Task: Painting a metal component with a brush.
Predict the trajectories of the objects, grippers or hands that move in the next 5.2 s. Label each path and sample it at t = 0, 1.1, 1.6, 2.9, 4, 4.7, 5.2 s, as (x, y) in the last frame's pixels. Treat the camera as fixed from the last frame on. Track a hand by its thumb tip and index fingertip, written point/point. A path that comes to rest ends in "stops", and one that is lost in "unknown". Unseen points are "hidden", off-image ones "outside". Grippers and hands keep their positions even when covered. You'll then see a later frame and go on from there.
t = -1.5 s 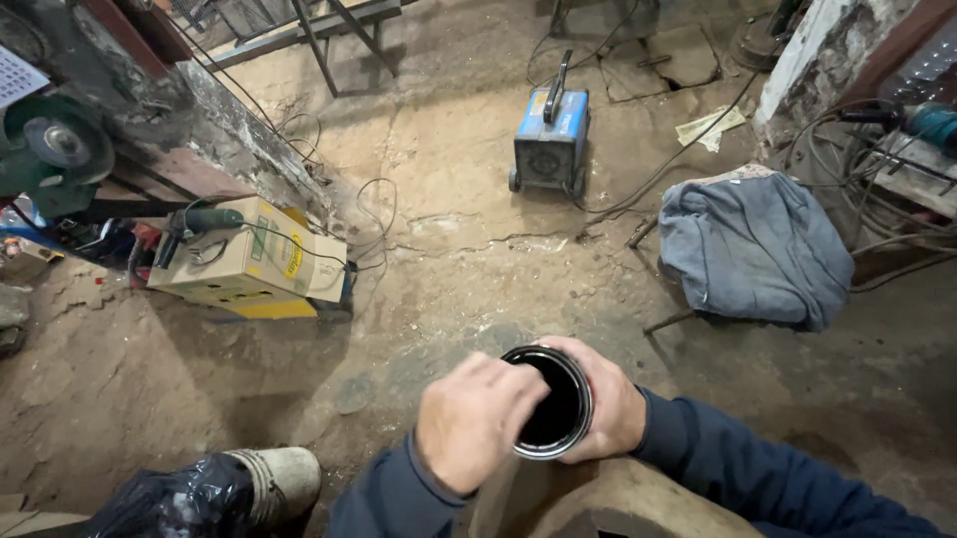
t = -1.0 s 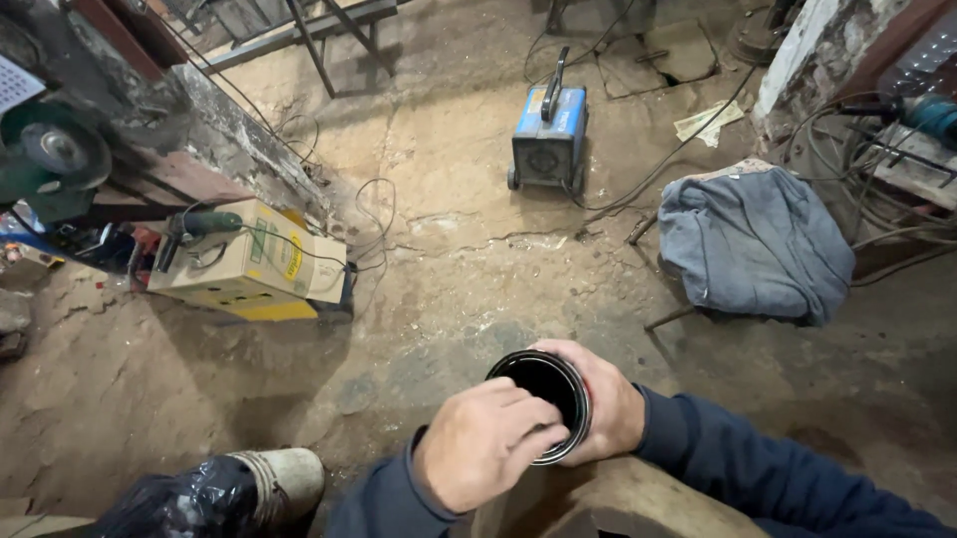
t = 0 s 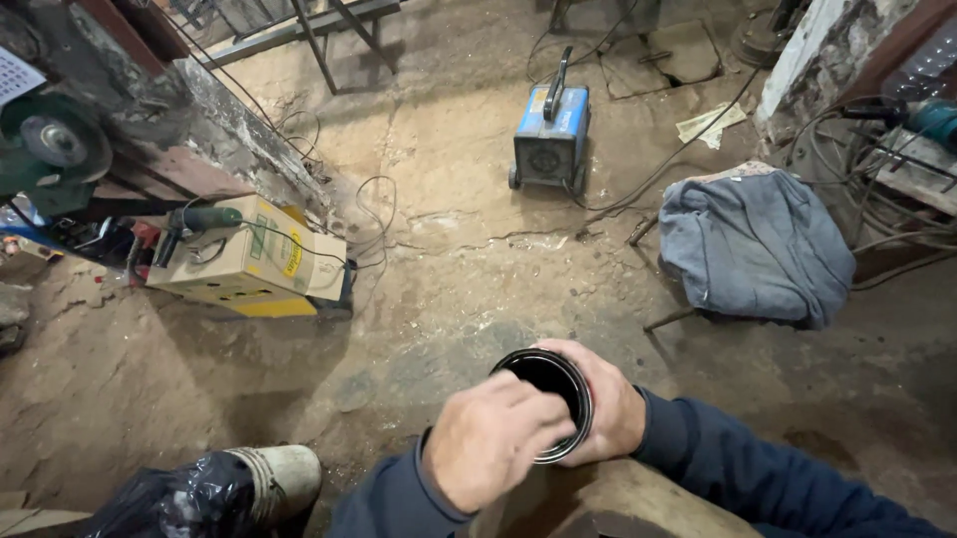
left hand: (562, 432)/(560, 418) (523, 383)/(511, 390) (563, 432)/(556, 419) (550, 422)/(545, 407) (518, 381)/(513, 372) (520, 396)/(509, 390) (550, 420)/(548, 404)

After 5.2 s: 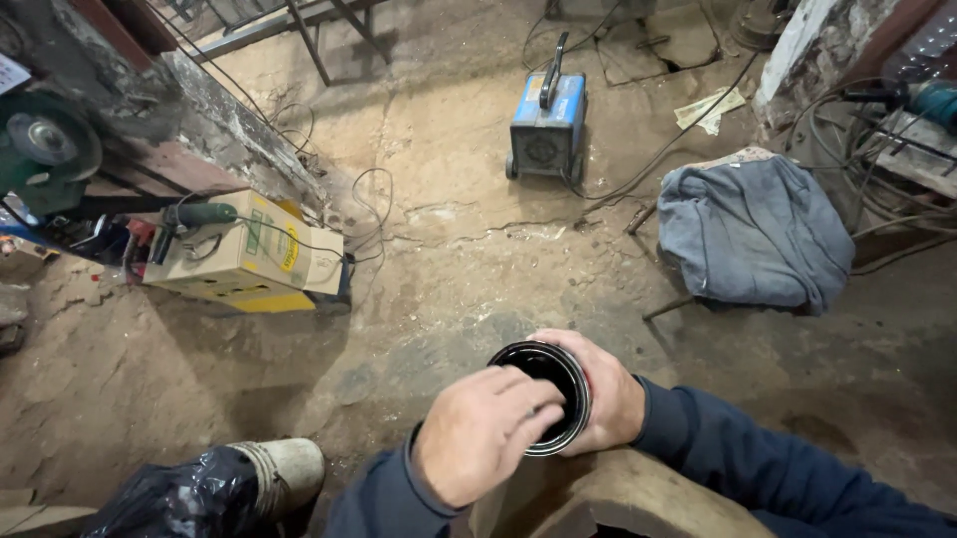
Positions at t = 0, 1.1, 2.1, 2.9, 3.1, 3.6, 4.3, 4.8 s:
left hand: (553, 417)/(550, 401) (536, 403)/(527, 396) (529, 382)/(524, 372) (556, 428)/(552, 421) (536, 394)/(532, 382) (533, 404)/(524, 403) (524, 381)/(515, 375) (541, 422)/(535, 416)

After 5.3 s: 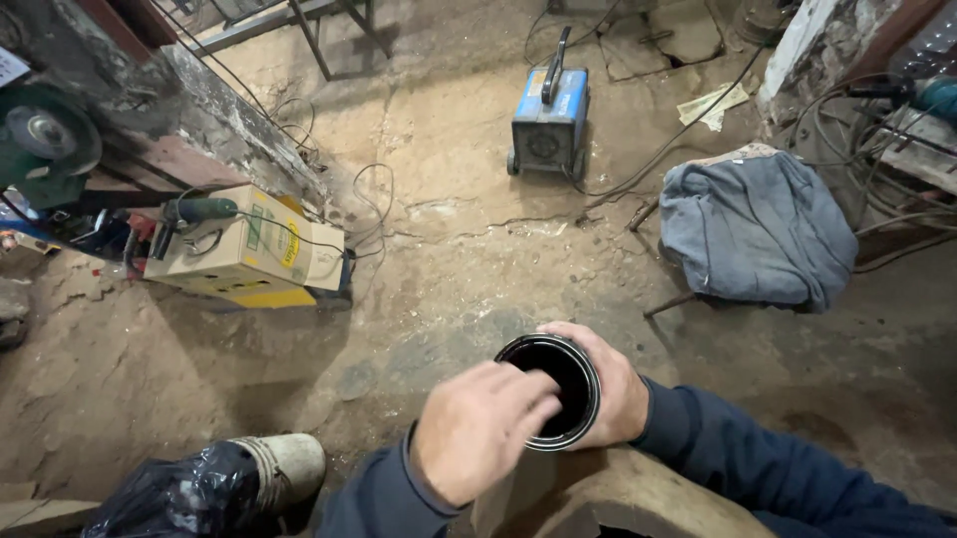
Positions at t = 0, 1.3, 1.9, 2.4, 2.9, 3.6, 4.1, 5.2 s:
open can of black paint: (549, 390) (543, 392) (546, 391) (547, 389) (547, 388) (548, 387) (543, 387) (560, 341)
paint-coated stirring stick: hidden hidden hidden (527, 403) hidden hidden hidden (436, 362)
left hand: (551, 408)/(546, 392) (561, 427)/(561, 412) (538, 391)/(534, 379) (549, 405)/(540, 395) (543, 415)/(530, 408) (542, 388)/(536, 379) (549, 410)/(535, 407) (351, 395)/(365, 379)
right hand: (544, 439)/(553, 327) (547, 437)/(549, 330) (549, 440)/(549, 326) (552, 441)/(551, 327) (562, 447)/(553, 326) (548, 437)/(552, 325) (551, 439)/(550, 325) (555, 400)/(575, 296)

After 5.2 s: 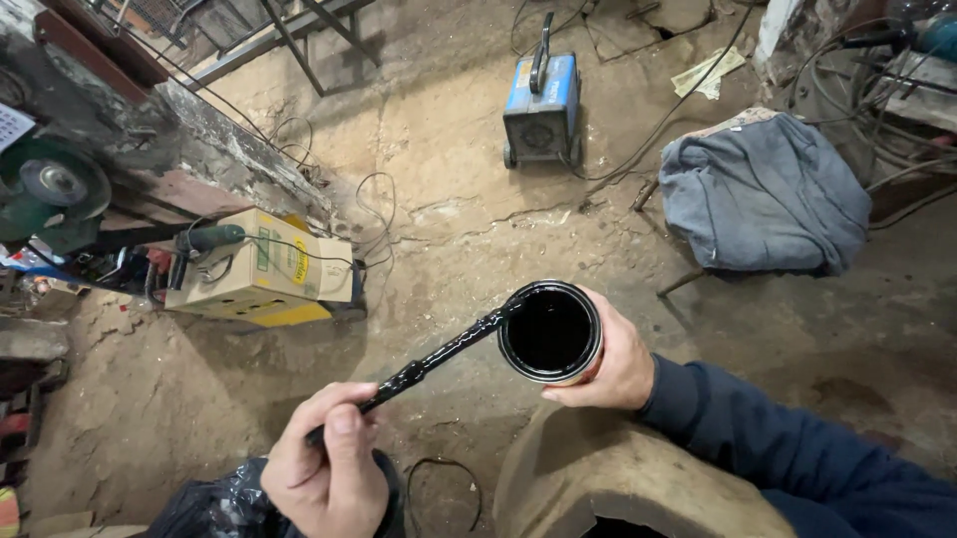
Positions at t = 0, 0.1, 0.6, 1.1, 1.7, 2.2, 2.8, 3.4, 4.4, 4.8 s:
open can of black paint: (550, 333) (550, 334) (551, 341) (550, 343) (549, 344) (539, 368) (517, 398) (463, 456) outside outside
paint-coated stirring stick: (422, 368) (416, 370) (414, 379) (402, 391) (402, 393) (481, 399) hidden hidden hidden outside
left hand: (338, 408)/(352, 391) (331, 414)/(345, 393) (334, 423)/(348, 406) (306, 450)/(323, 420) (307, 450)/(326, 426) (470, 406)/(466, 387) (496, 415)/(486, 416) (433, 485)/(431, 498) outside outside
right hand: (550, 393)/(562, 287) (549, 392)/(560, 288) (549, 397)/(560, 291) (547, 399)/(558, 293) (548, 398)/(557, 293) (539, 415)/(546, 308) (528, 438)/(509, 339) (499, 489)/(423, 423) outside outside

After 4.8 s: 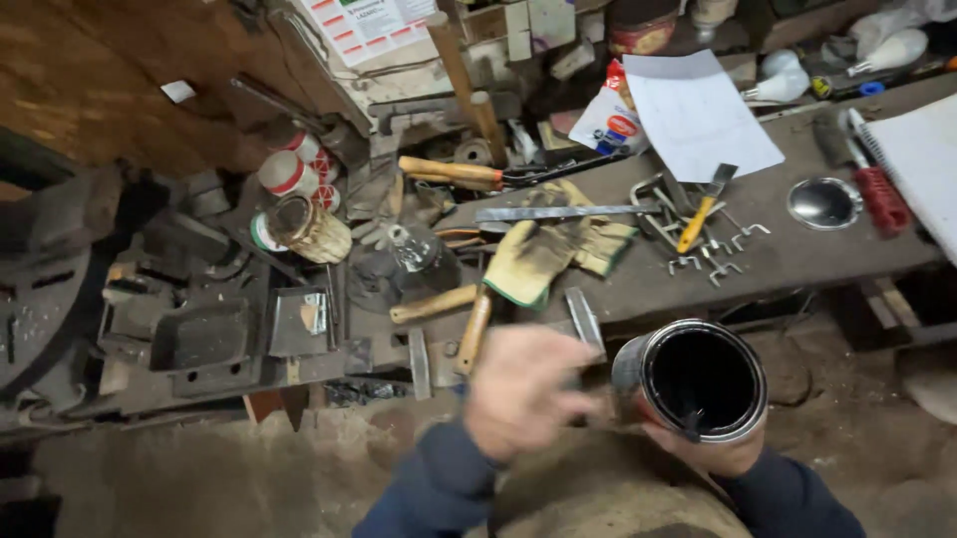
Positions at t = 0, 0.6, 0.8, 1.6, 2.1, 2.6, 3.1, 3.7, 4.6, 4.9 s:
open can of black paint: (695, 381) (623, 338) (617, 334) (610, 323) (605, 320) (600, 320) (620, 315) (620, 325) (688, 403) (737, 442)
paint-coated stirring stick: (689, 414) (611, 360) (603, 357) (590, 345) (586, 344) (580, 346) (600, 337) (599, 347) hidden hidden
clear solvent bottle: (414, 262) (430, 230) (431, 228) (492, 246) (491, 236) (480, 221) (426, 204) (466, 195) (466, 195) hidden
left hand: (580, 391)/(570, 342) (458, 242)/(408, 214) (459, 242)/(410, 211) (491, 274)/(499, 236) (479, 269)/(509, 243) (488, 262)/(453, 191) (450, 226)/(406, 192) (458, 267)/(398, 215) (690, 385)/(684, 368) (737, 463)/(759, 461)
right hand: (644, 425)/(663, 357) (580, 374)/(632, 308) (575, 370)/(643, 297) (589, 375)/(633, 276) (591, 374)/(627, 273) (585, 379)/(622, 272) (592, 366)/(636, 277) (601, 371)/(643, 278) (643, 409)/(748, 372) (684, 440)/(817, 429)

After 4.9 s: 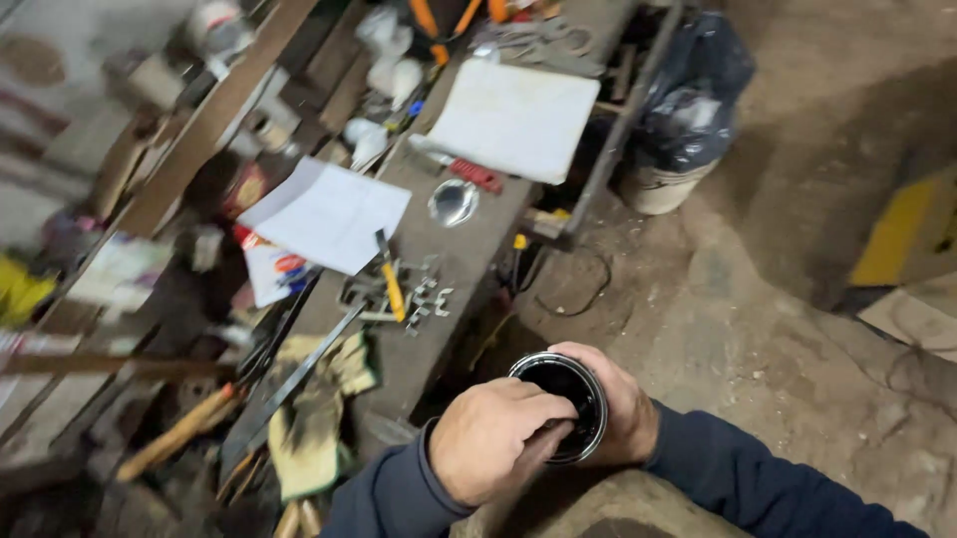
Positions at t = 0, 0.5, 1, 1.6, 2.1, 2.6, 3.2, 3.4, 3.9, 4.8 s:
open can of black paint: (559, 407) (618, 406) (642, 442) (664, 533) outside (671, 512) (655, 496) stops
left hand: (565, 442)/(568, 425) (620, 426)/(630, 415) (650, 414)/(648, 406) outside outside outside outside (682, 513)/(683, 498) outside (675, 503)/(676, 486)
right hand: (548, 442)/(565, 348) (590, 447)/(653, 361) (595, 468)/(692, 413) outside/(731, 532) outside (608, 522)/(740, 516) (599, 502)/(725, 496) (598, 512)/(728, 502) stops

